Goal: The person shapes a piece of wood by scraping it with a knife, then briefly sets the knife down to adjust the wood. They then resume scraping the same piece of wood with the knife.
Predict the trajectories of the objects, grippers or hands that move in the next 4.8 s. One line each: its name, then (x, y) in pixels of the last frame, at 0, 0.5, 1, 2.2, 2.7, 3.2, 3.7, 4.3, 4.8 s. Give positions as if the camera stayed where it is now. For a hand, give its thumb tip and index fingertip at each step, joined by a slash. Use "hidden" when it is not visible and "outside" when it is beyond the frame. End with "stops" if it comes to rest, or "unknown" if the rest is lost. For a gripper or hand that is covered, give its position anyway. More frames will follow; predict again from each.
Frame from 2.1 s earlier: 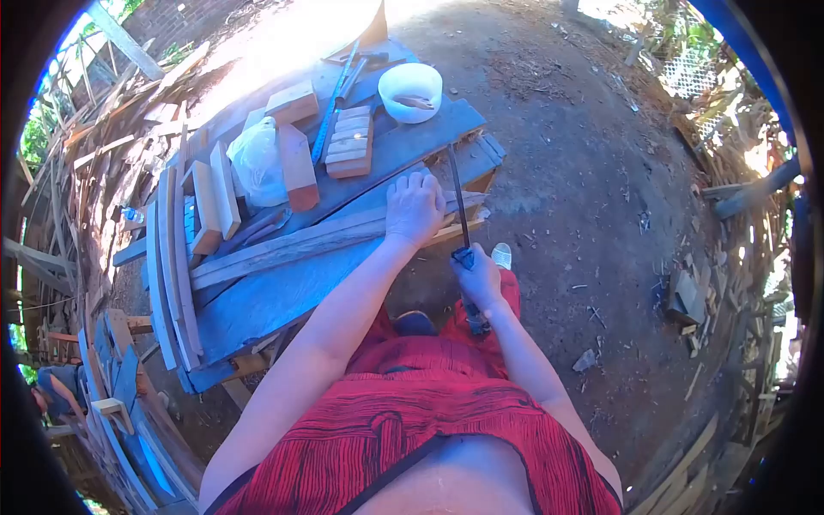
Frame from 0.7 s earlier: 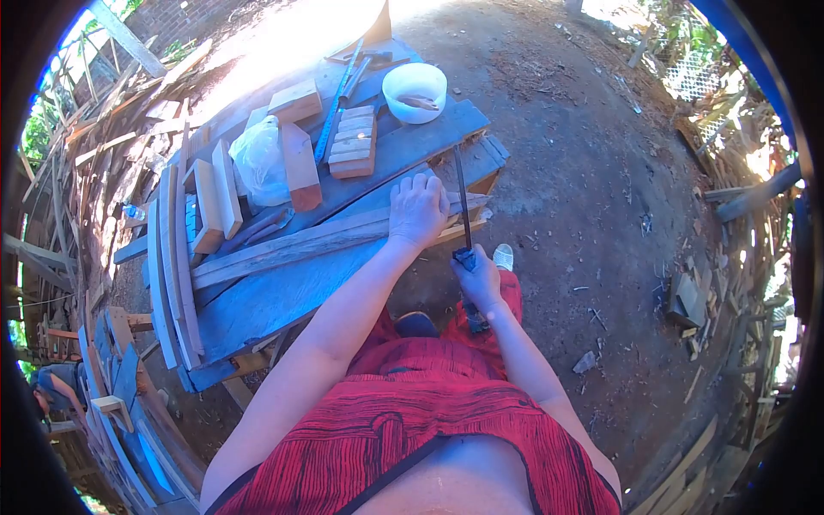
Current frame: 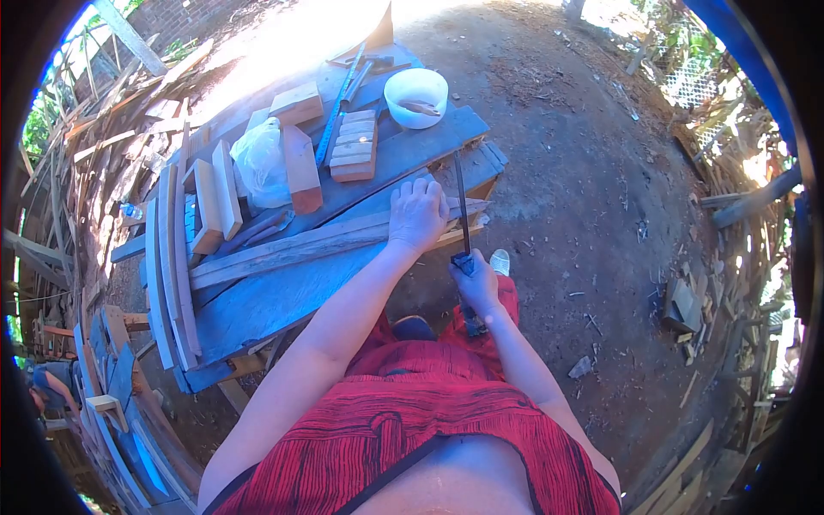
hand saw with dark wrapped handle: (466, 243) (466, 243) (469, 245) (468, 200) (448, 174) (437, 176) (430, 182) (498, 239) (479, 245)
bunch of long pointed wooden slats: (341, 237) (339, 237) (338, 237) (325, 241) (315, 244) (314, 244) (314, 243) (333, 239) (347, 238)
right hand: (451, 267)/(463, 264) (451, 266)/(463, 263) (455, 269)/(466, 264) (454, 228)/(464, 217) (429, 205)/(443, 189) (418, 209)/(433, 195) (415, 216)/(428, 197) (484, 262)/(495, 256) (467, 263)/(479, 251)

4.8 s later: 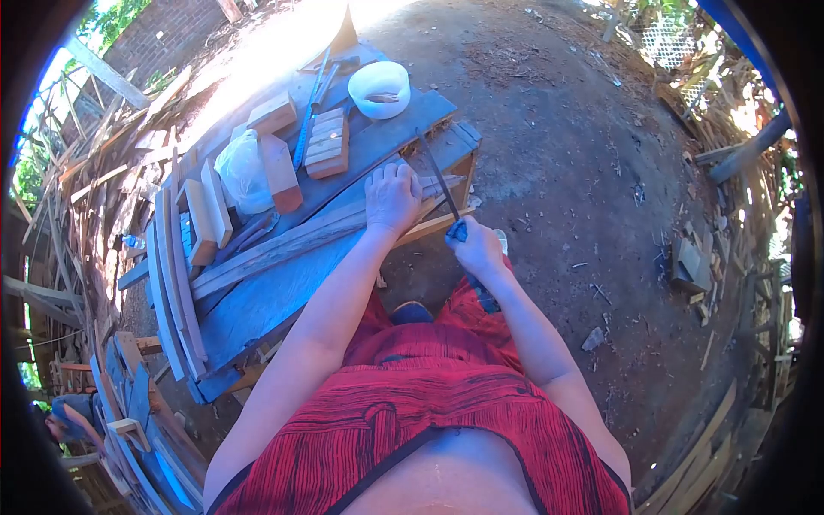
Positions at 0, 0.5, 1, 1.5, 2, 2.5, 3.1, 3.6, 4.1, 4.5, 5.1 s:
hand saw with dark wrapped handle: (457, 219) (450, 223) (450, 223) (453, 230) (461, 245) (463, 254) (461, 250) (463, 256) (454, 232) (455, 241) (457, 240)
right hand: (447, 238)/(459, 226) (444, 241)/(457, 232) (446, 238)/(455, 231) (450, 247)/(459, 241) (454, 262)/(465, 257) (458, 274)/(470, 266) (457, 268)/(468, 262) (458, 274)/(469, 268) (446, 252)/(459, 245) (446, 262)/(459, 255) (447, 261)/(461, 254)

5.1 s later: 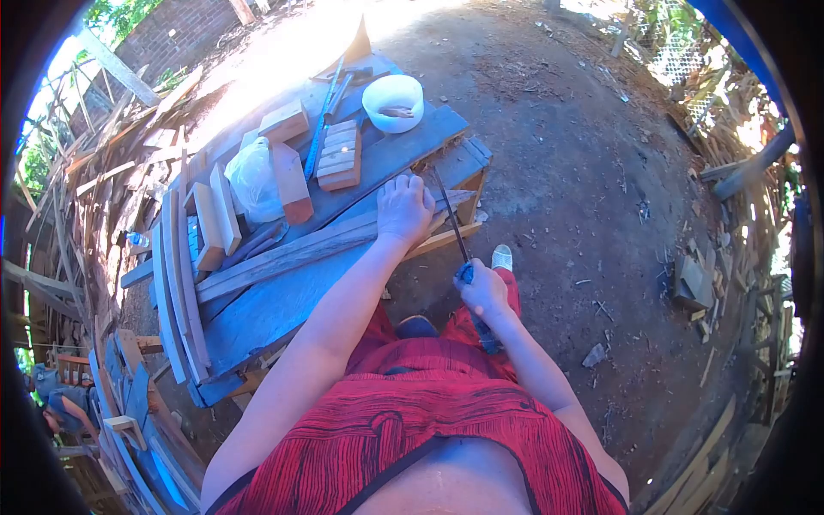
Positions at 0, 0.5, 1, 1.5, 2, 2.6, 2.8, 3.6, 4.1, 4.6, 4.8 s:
hand saw with dark wrapped handle: (466, 257) (464, 260) (466, 255) (458, 244) (467, 275) (464, 257) (454, 232) (460, 249) (469, 275) (456, 237) (460, 254)
right hand: (455, 278)/(469, 272) (456, 282)/(468, 276) (457, 272)/(468, 266) (449, 261)/(460, 254) (459, 295)/(472, 289) (455, 277)/(469, 269) (448, 250)/(459, 245) (451, 267)/(463, 262) (459, 299)/(474, 292) (450, 256)/(461, 251) (449, 276)/(464, 270)

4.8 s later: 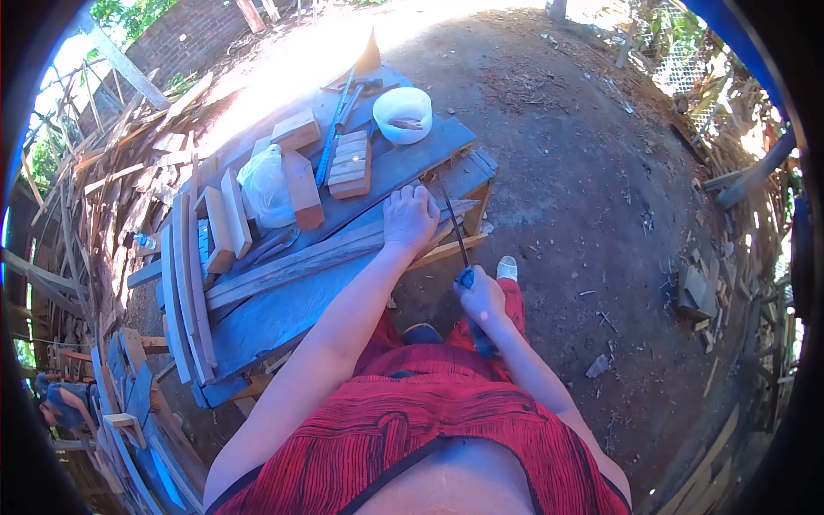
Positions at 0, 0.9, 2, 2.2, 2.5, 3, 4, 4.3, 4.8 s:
hand saw with dark wrapped handle: (466, 263) (465, 264) (474, 283) (480, 293) (464, 249) (469, 264) (470, 273) (466, 259) (471, 275)
right hand: (455, 284)/(470, 278) (453, 284)/(466, 279) (464, 304)/(477, 297) (471, 312)/(484, 306) (457, 266)/(469, 260) (464, 280)/(473, 275) (463, 290)/(474, 285) (459, 275)/(470, 270) (462, 295)/(475, 290)

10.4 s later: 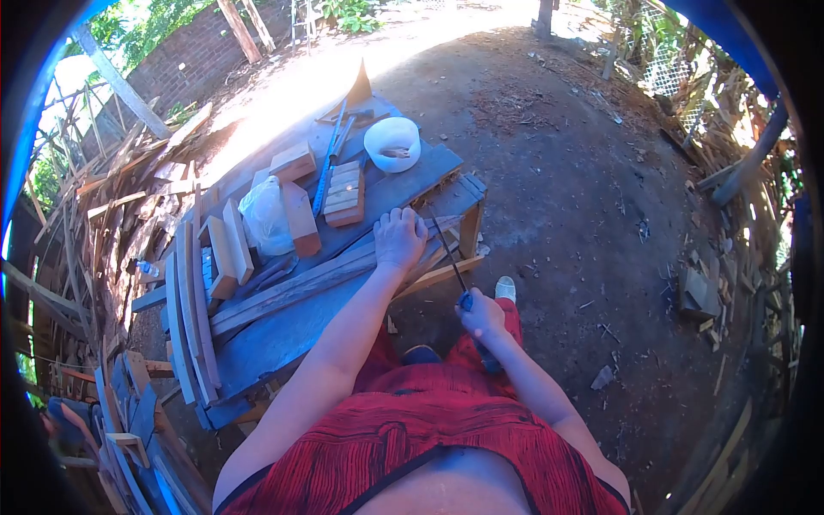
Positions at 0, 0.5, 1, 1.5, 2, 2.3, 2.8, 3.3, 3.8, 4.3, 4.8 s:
hand saw with dark wrapped handle: (463, 288) (466, 292) (456, 271) (459, 279) (456, 279) (456, 278) (461, 284) (479, 306) (472, 270) (456, 262) (471, 293)
right hand: (456, 304)/(469, 298) (459, 308)/(471, 301) (450, 286)/(460, 283) (451, 297)/(463, 291) (447, 295)/(459, 291) (448, 294)/(459, 290) (456, 302)/(466, 296) (475, 326)/(487, 319) (461, 288)/(476, 282) (448, 278)/(460, 273) (463, 308)/(475, 303)

